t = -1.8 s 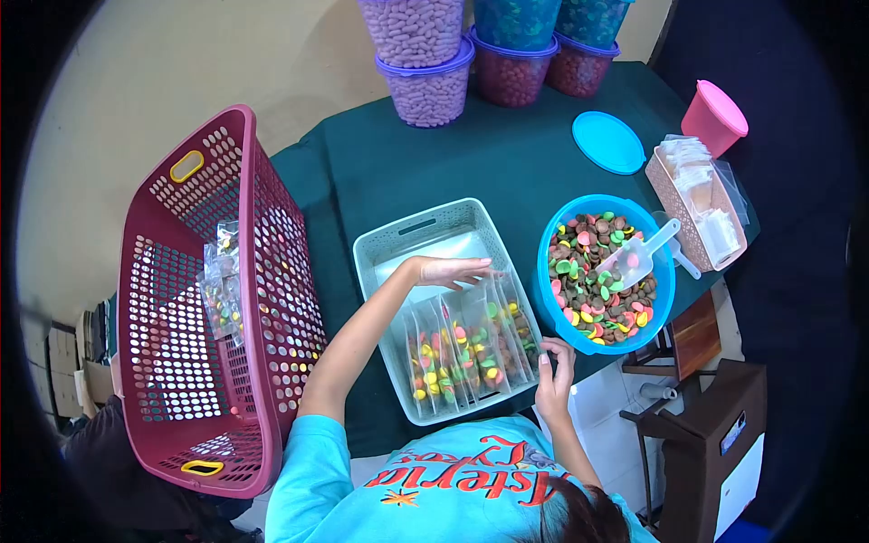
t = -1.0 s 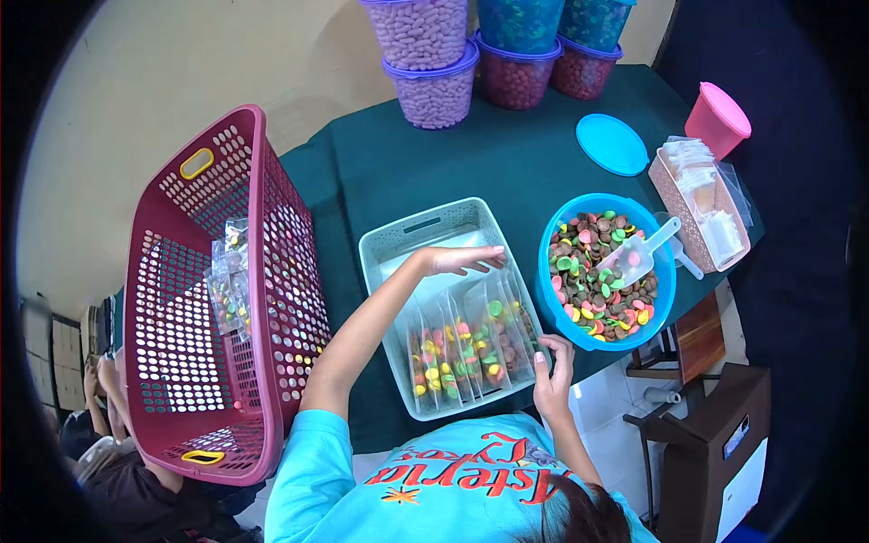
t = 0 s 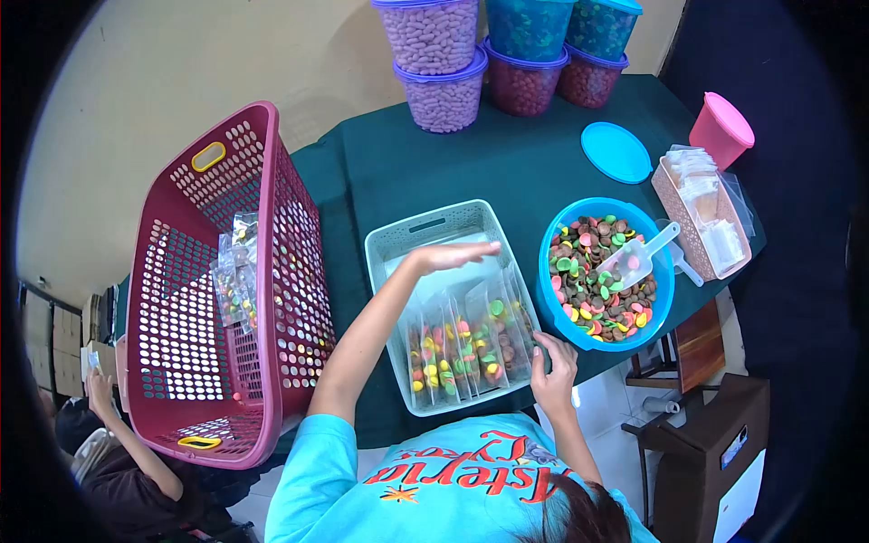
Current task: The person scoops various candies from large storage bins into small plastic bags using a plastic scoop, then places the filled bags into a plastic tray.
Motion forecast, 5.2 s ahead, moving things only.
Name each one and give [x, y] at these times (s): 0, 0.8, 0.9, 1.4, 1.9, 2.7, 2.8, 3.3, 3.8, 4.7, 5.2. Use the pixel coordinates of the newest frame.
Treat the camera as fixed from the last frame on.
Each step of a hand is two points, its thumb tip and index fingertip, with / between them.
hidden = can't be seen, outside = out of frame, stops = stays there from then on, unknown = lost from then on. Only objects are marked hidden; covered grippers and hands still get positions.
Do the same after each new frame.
pale green plastic tray: [455, 307] [455, 307] [455, 307] [453, 307] [455, 307] [475, 302] stops
clear zip bag: hidden hidden hidden hidden hidden hidden hidden hidden hidden [737, 239] [765, 218]
left hand: [496, 247]/[498, 250] [431, 333]/[389, 313] [431, 333]/[387, 313] [436, 335]/[401, 308] [462, 381]/[420, 341] [699, 410]/[710, 394] [709, 399]/[711, 384] [737, 318]/[729, 324] [738, 256]/[731, 264] [735, 272]/[732, 265] [729, 329]/[726, 324]
right hand: [538, 353]/[537, 337] [522, 350]/[515, 338] [524, 346]/[517, 335] [524, 345]/[519, 329] [519, 374]/[518, 352] [691, 404]/[693, 395] [709, 400]/[710, 400] [743, 350]/[741, 352] [755, 282]/[754, 283] [741, 242]/[744, 238] [767, 225]/[763, 224]

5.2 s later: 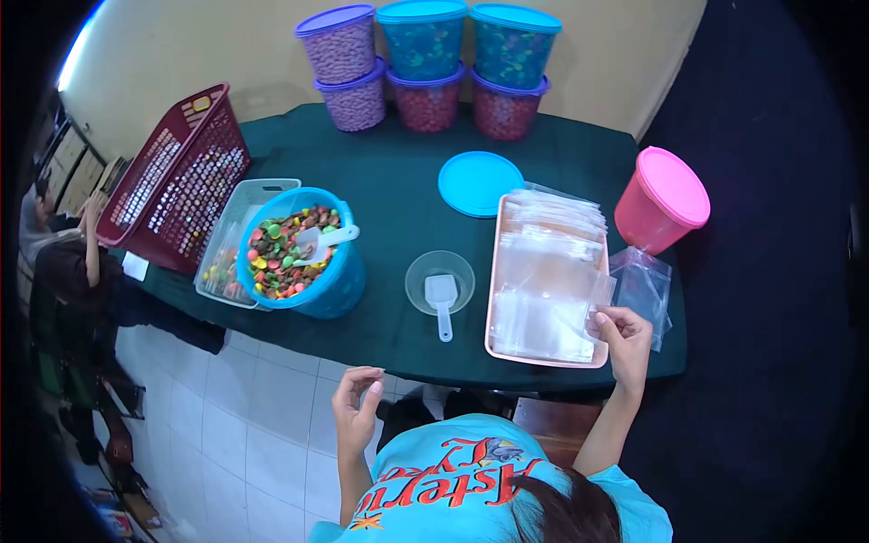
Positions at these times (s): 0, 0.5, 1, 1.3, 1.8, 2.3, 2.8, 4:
clear zip bag: [600, 305] [268, 410] [224, 412] [214, 366] [204, 303] [215, 241] [211, 254] [221, 265]
left hand: [380, 386]/[377, 376] [331, 454]/[259, 396] [256, 440]/[203, 382] [241, 387]/[209, 334] [227, 321]/[212, 273] [187, 249]/[193, 238] [197, 243]/[198, 248] [223, 295]/[225, 244]
right hand: [598, 317]/[593, 313] [303, 430]/[303, 429] [233, 413]/[237, 417] [231, 367]/[238, 369] [203, 319]/[206, 310] [231, 254]/[237, 255] [216, 272]/[221, 272] [338, 235]/[359, 222]

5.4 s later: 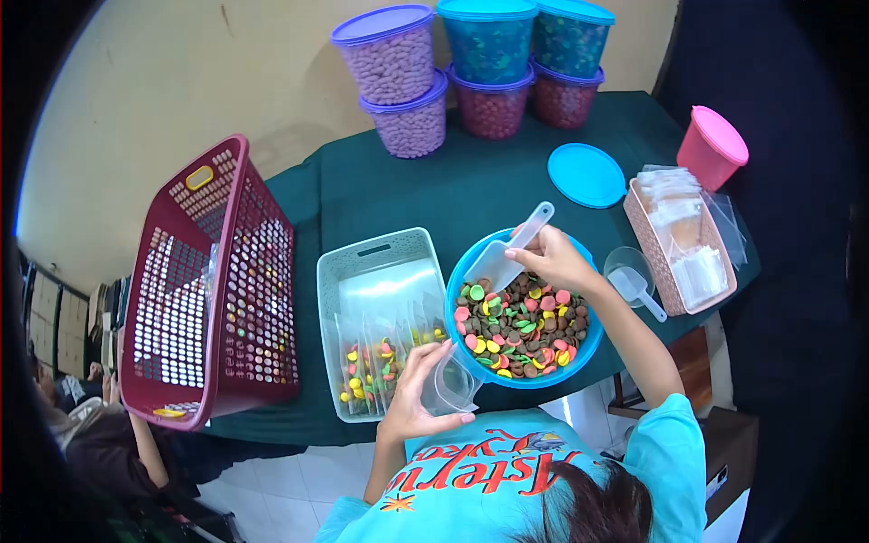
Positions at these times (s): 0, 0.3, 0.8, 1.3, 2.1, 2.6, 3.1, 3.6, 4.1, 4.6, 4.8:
clear zip bag: [448, 384] [445, 377] [453, 376] [472, 356] [449, 374] [447, 372] [443, 367] [442, 376] [453, 389] [469, 375] [469, 374]
large translucent plastic scoop: [505, 254] [495, 264] [501, 289] [507, 267] [542, 266] [550, 297] [532, 306] [517, 306] [516, 299] [489, 331] [560, 306]
left hand: [472, 422]/[450, 346] [466, 418]/[442, 337] [478, 414]/[443, 341] [506, 379]/[447, 332] [489, 384]/[425, 338] [482, 398]/[434, 333] [476, 395]/[430, 329] [474, 401]/[417, 344] [491, 407]/[434, 360] [502, 398]/[450, 343] [500, 401]/[452, 340]
right hand: [508, 253]/[513, 243] [495, 268]/[489, 259] [499, 282]/[496, 285] [504, 245]/[499, 254] [544, 270]/[548, 255] [557, 294]/[558, 288] [534, 303]/[537, 299] [515, 308]/[515, 302] [519, 277]/[515, 282] [497, 343]/[497, 319] [564, 330]/[566, 306]

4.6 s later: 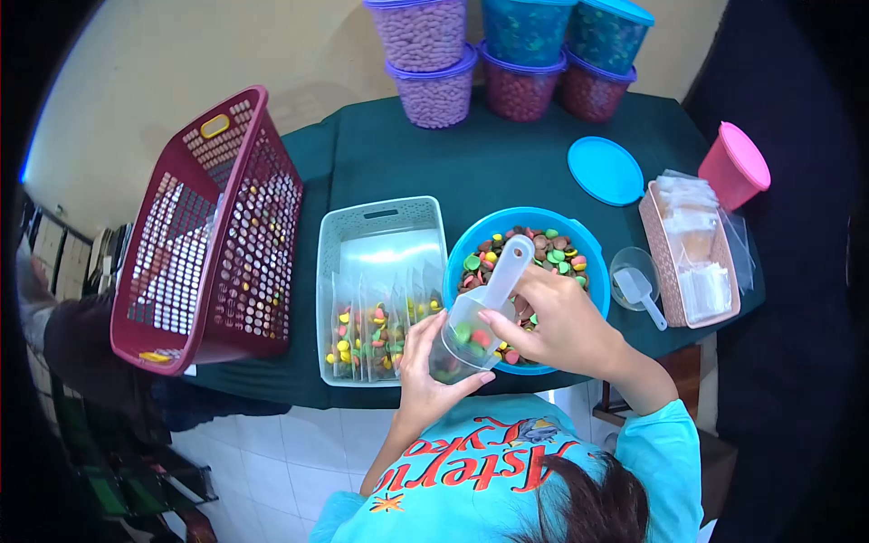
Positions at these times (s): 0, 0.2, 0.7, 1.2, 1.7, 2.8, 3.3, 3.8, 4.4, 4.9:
clear zip bag: [459, 350] [460, 349] [445, 338] [437, 342] [438, 346] [479, 344] [454, 351] [476, 330] [488, 346] [495, 351]
large translucent plastic scoop: [486, 305] [563, 290] [545, 308] [567, 249] [559, 288] [554, 305] [557, 275] stops
left hand: [490, 379]/[444, 314] [487, 383]/[447, 311] [471, 375]/[441, 298] [468, 373]/[423, 304] [476, 380]/[421, 311] [496, 385]/[468, 307] [486, 387]/[440, 312] [508, 360]/[441, 288] [461, 310]/[466, 305] [465, 329]/[466, 328]
right hand: [493, 318]/[496, 294] [565, 315]/[569, 290] [550, 326]/[548, 312] [565, 263]/[567, 243] [563, 292]/[567, 287] [570, 296]/[588, 270] [575, 262]/[582, 249] [507, 356]/[510, 337] [527, 306]/[521, 307] [533, 334]/[535, 331]

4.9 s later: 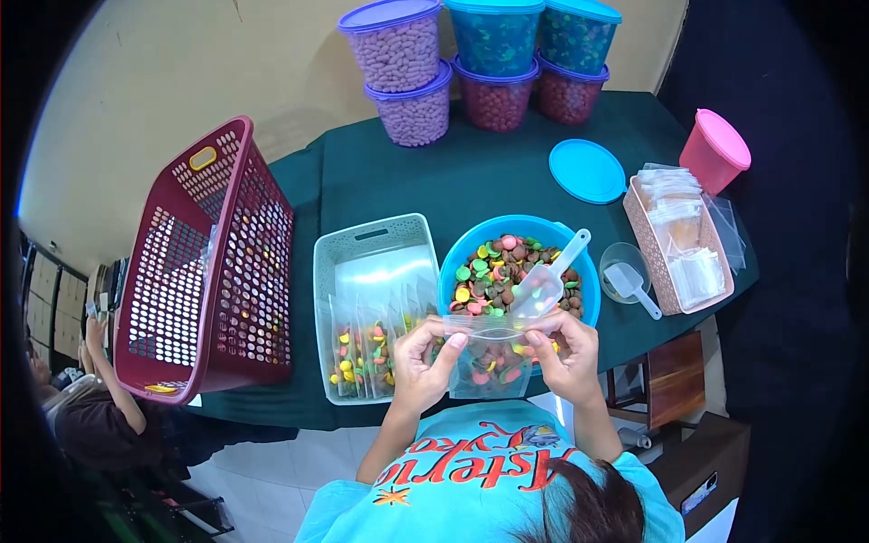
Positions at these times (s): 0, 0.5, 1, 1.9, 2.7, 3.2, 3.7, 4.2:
clear zip bag: [492, 354] [486, 357] [487, 365] [497, 369] [500, 412] [416, 436] [516, 423] [505, 429]
row of filled candy bags: [371, 350] [371, 350] [371, 350] [371, 350] [371, 350] [371, 350] [380, 361] [386, 359]
left hand: [461, 337]/[462, 335] [455, 348]/[454, 346] [479, 370]/[471, 359] [500, 382]/[502, 365] [465, 444]/[455, 443] [303, 455]/[342, 423] [436, 347]/[435, 339] [436, 354]/[433, 347]
right hand: [527, 335]/[529, 332] [504, 349]/[497, 339] [498, 355]/[495, 352] [497, 369]/[502, 354] [526, 417]/[525, 401] [431, 447]/[412, 433] [491, 456]/[512, 424] [470, 473]/[523, 416]

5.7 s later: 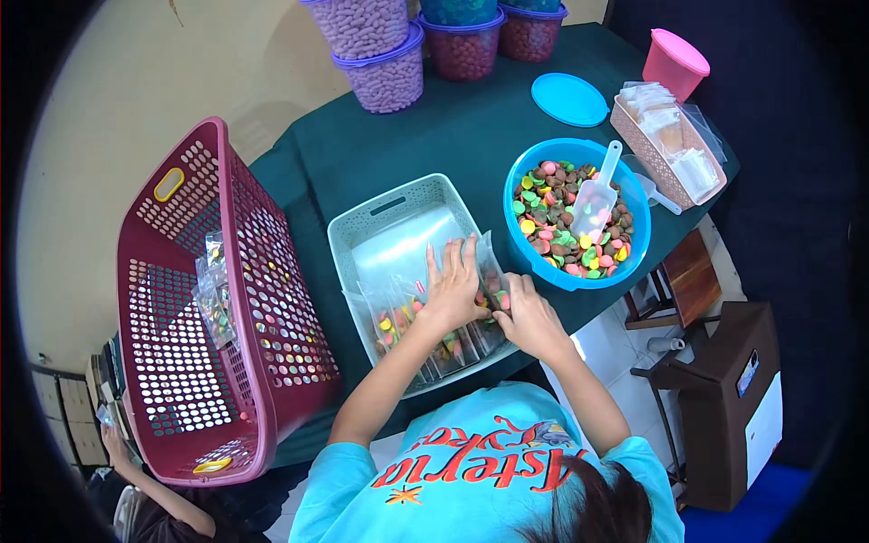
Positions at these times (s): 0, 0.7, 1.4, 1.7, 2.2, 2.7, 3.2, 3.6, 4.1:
pale green plastic tray: [422, 282] [422, 282] [425, 286] [429, 290] [429, 290] [430, 290] stops
clear zip bag: [494, 282] [490, 280] [496, 306] stops
left hand: [486, 311]/[472, 239] [462, 219]/[465, 221] [482, 238]/[474, 247] [483, 245]/[476, 251] [445, 255]/[448, 262] [386, 254]/[390, 265] [380, 307]/[388, 290] [548, 384]/[538, 394] [584, 341]/[557, 329]
right hand: [498, 315]/[509, 279] [492, 294]/[504, 271] [519, 332]/[535, 316] [506, 344]/[512, 324] [502, 354]/[513, 322] [502, 359]/[512, 327] [509, 372]/[516, 339] [607, 385]/[600, 365] [660, 378]/[653, 359]

